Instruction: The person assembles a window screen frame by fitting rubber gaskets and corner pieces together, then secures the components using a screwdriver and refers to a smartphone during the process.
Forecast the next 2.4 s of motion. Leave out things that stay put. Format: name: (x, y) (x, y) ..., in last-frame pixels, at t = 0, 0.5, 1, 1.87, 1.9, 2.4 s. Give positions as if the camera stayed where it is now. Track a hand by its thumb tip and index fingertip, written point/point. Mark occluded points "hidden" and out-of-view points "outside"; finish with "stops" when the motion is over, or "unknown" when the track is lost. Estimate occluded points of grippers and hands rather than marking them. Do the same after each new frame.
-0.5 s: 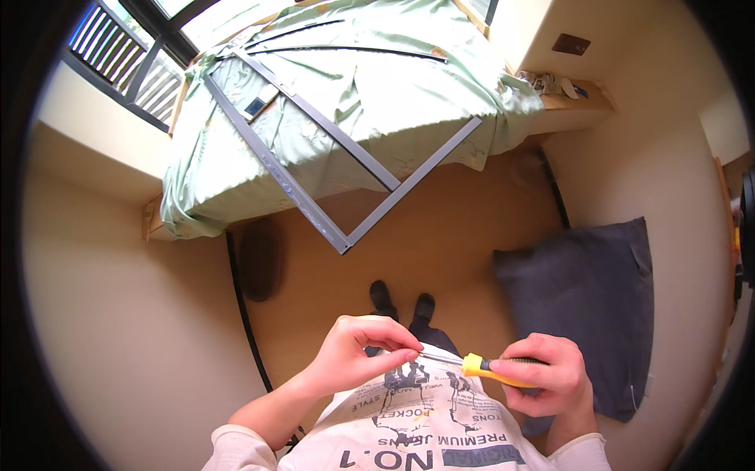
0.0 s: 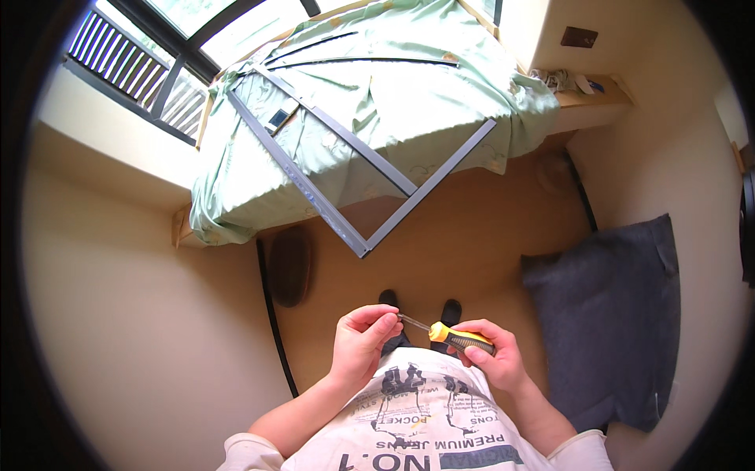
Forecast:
yellow and black screwdriver: (448, 336) (375, 333) (310, 332) (397, 300) (396, 298) (389, 282)
small metal screw: (398, 314) (338, 313) (281, 302) (378, 278) (378, 275) (374, 252)
left hand: (388, 317)/(392, 311) (333, 312)/(338, 306) (276, 303)/(281, 299) (374, 277)/(378, 276) (374, 275)/(378, 273) (370, 253)/(377, 249)
right hand: (466, 353)/(457, 334) (396, 357)/(391, 329) (322, 358)/(317, 329) (402, 314)/(409, 300) (401, 311)/(409, 298) (393, 296)/(405, 285)

